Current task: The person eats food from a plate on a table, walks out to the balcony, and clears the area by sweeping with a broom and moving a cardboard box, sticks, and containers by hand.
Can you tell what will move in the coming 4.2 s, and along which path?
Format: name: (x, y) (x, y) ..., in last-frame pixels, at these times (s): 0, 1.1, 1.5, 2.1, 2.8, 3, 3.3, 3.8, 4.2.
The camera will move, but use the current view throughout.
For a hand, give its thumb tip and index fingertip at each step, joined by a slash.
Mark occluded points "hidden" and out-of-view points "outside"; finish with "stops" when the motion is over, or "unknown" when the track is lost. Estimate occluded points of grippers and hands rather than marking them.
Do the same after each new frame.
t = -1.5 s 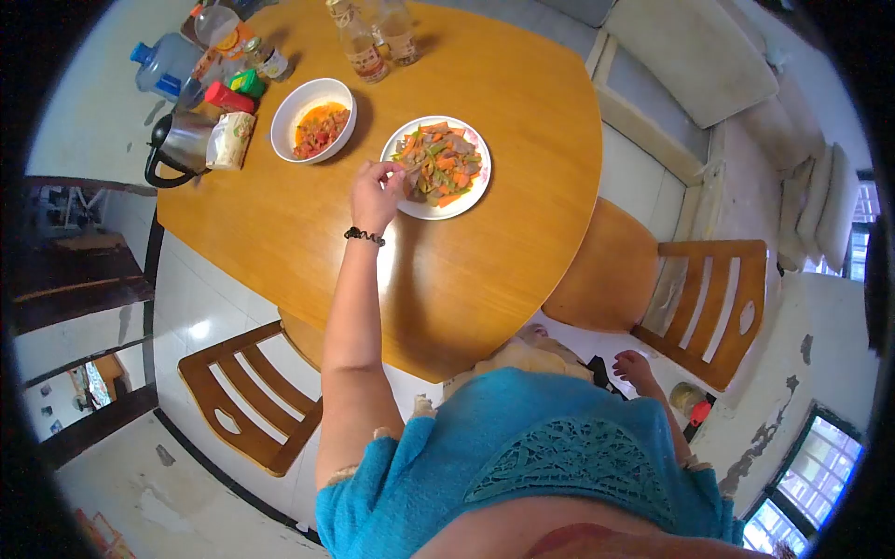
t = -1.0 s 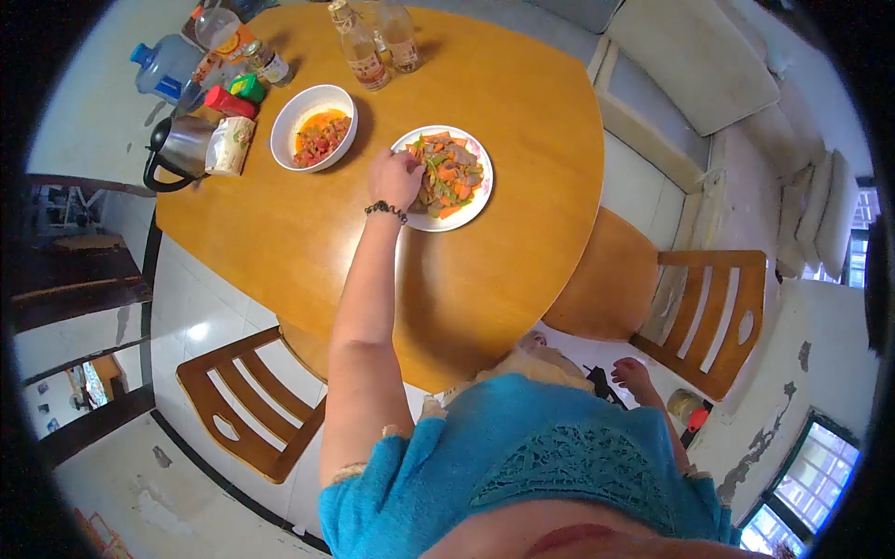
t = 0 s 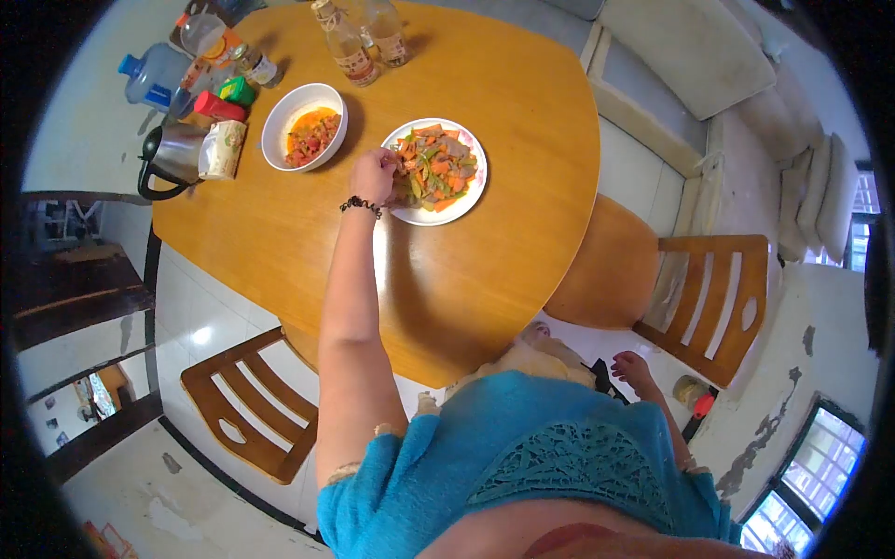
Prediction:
small piece of stir-fried food: (396, 162) (387, 165) (578, 452) hidden hidden hidden hidden hidden hidden
left hand: (390, 166)/(392, 161) (386, 161)/(383, 153) (555, 429)/(574, 422) outside/(659, 554) outside outside/(680, 558) (687, 551)/(684, 552) outside outside
right hand: (617, 360)/(614, 360) (613, 359)/(610, 361) (610, 355)/(607, 356) (609, 392)/(607, 390) (571, 517)/(568, 514) (535, 532)/(534, 529) (530, 521)/(530, 519) (544, 550)/(542, 546) outside

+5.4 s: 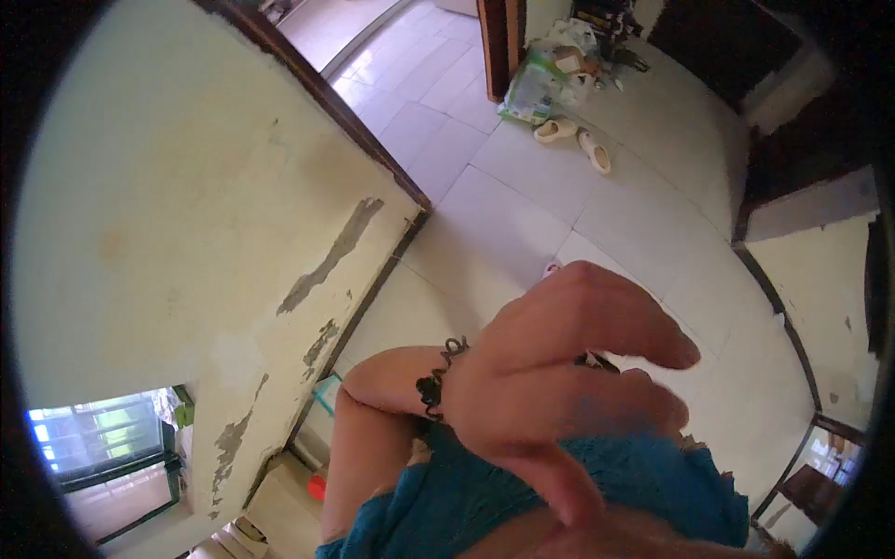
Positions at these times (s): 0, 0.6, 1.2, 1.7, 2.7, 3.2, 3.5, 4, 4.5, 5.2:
left hand: (603, 506)/(671, 395) (477, 64)/(470, 52) (386, 7)/(381, 5) (335, 3)/(332, 5) outside outside outside outside (220, 1)/(218, 3) (200, 14)/(199, 17)
right hand: (614, 385)/(617, 379) (601, 140)/(601, 144) (517, 64)/(519, 66) (416, 17)/(418, 20) outside outside outside outside outside (213, 4)/(212, 4)

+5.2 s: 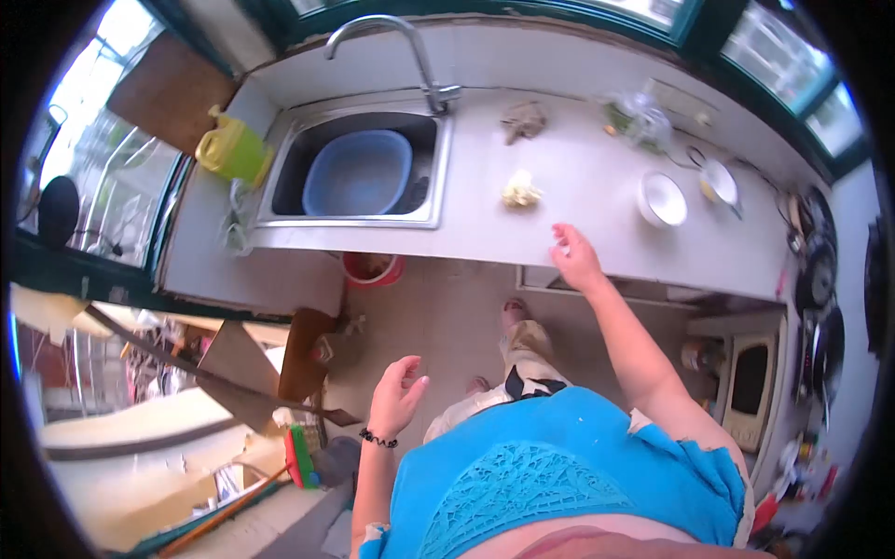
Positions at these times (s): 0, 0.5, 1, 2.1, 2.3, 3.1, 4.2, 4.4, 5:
pale yellow lump: (520, 193) (513, 185) (573, 123) (567, 134) stops
long wooden-handled hoe: (217, 379) (217, 379) (217, 379) (217, 379) (217, 379) (191, 339) (170, 376) (177, 393) (171, 364)
left hand: (424, 383)/(416, 364) (439, 323)/(424, 310) (419, 322)/(405, 315) (324, 479)/(316, 471) (313, 479)/(307, 473) (255, 453)/(253, 454) (274, 501)/(270, 496) (268, 499)/(264, 492) (260, 470)/(256, 462)
right hand: (553, 252)/(556, 229) (522, 193)/(510, 169) (568, 126)/(578, 105) (267, 308)/(251, 291) (229, 347)/(215, 336) (150, 348)/(144, 324) (146, 430)/(145, 425) (138, 421)/(136, 417) (123, 357)/(123, 350)

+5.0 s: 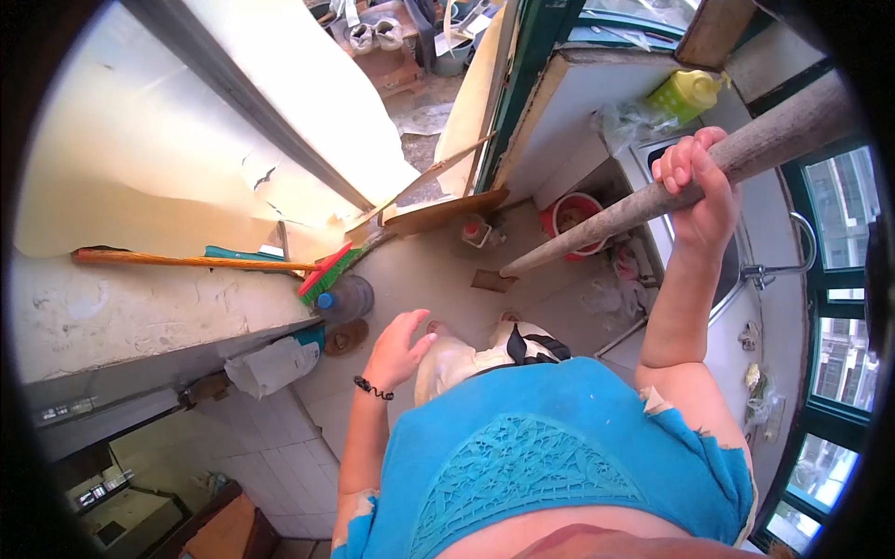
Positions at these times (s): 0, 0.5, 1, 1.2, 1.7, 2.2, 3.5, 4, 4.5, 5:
long wooden-handled hoe: (636, 210) (653, 128) (631, 95) (625, 94) (621, 89) (620, 91) (596, 118) stops
thin beige plywood sheet: (420, 182) (420, 182) (420, 182) (420, 182) (420, 182) (420, 182) (398, 196) (515, 243) (564, 287) (548, 267)
left hand: (433, 339)/(425, 317) (456, 352)/(443, 331) (461, 357)/(447, 337) (462, 353)/(449, 334) (454, 358)/(440, 340) (461, 354)/(448, 336) (381, 408)/(371, 395) (399, 378)/(390, 361) (457, 390)/(445, 376) (480, 412)/(465, 401)
right hand: (697, 154)/(701, 148) (665, 87)/(670, 91) (651, 41)/(653, 42) (649, 38)/(650, 40) (655, 21)/(656, 23) (644, 32)/(649, 31) (402, 173)/(405, 175) (537, 224)/(540, 226) (587, 266)/(586, 266) (568, 215)/(564, 208)

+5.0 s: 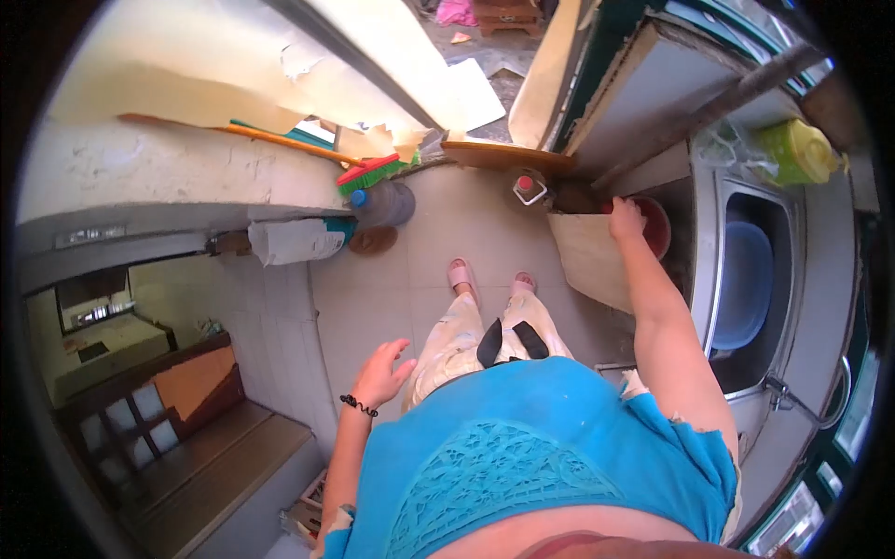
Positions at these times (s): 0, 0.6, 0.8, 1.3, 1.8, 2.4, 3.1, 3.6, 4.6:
thin beige plywood sheet: (590, 257) (559, 256) stops
red and green broom with orange handle: (266, 137) (266, 137) (266, 137) (250, 120) (255, 112) (205, 221) (232, 336) (239, 388) (268, 415)
cream door curtain panel with gray edge: (238, 63) (238, 63) (238, 63) (238, 63) (250, 40) (210, 83) (230, 102) (242, 147) (192, 241)
left hand: (414, 363)/(408, 345) (332, 301)/(328, 282) (258, 234)/(254, 218) (239, 130)/(231, 134) (246, 113)/(249, 117) (200, 198)/(208, 202) (215, 313)/(220, 316) (225, 382)/(231, 384) (254, 396)/(260, 401)
right hand: (619, 211)/(619, 202) (399, 156)/(393, 140) (299, 132)/(301, 108) (311, 135)/(336, 116) (339, 120)/(351, 118) (306, 95)/(309, 96) (229, 55)/(231, 55) (147, 100)/(155, 91) (240, 226)/(255, 195)

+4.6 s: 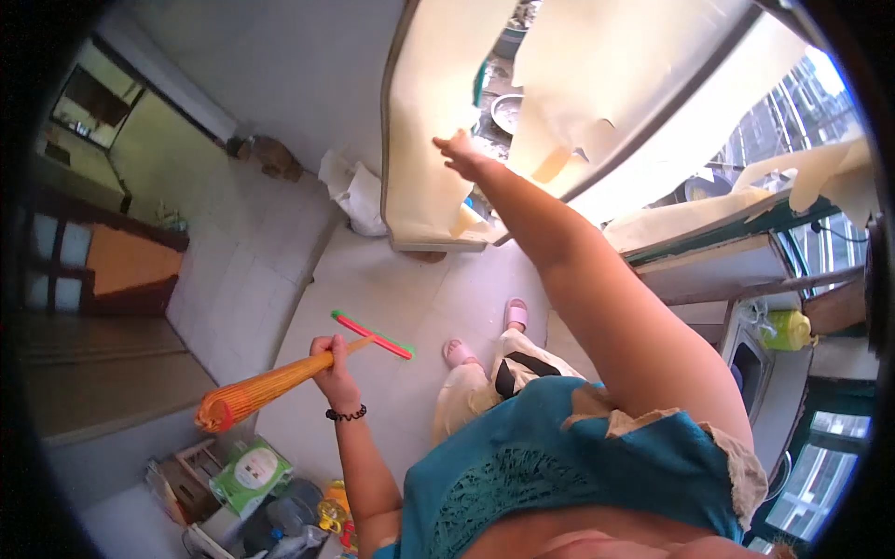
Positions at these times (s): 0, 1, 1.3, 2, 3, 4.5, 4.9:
red and green broom with orange handle: (305, 369) (522, 192) (490, 165) (398, 168) hidden (546, 157) (548, 157)
cream door curtain panel with gray edge: (475, 112) (658, 12) outside (448, 20) (344, 196) (540, 105) (515, 133)
cream door curtain panel with gray edge: (699, 126) (699, 126) (678, 120) (711, 204) (697, 251) (668, 281) (668, 281)
brown rounded wooden board: (582, 239) (582, 239) (582, 239) (582, 239) (582, 239) (577, 226) (560, 244)
left hand: (338, 337)/(340, 347) (544, 213)/(548, 202) (518, 184)/(502, 141) (422, 172)/(403, 124) (344, 247)/(330, 254) (550, 153)/(547, 159) (551, 147)/(548, 154)
right hand: (429, 143)/(451, 132) (564, 135)/(526, 139) (599, 152)/(597, 146) (712, 175)/(712, 180) (708, 212)/(711, 212) (599, 226)/(598, 228) (587, 247)/(583, 242)

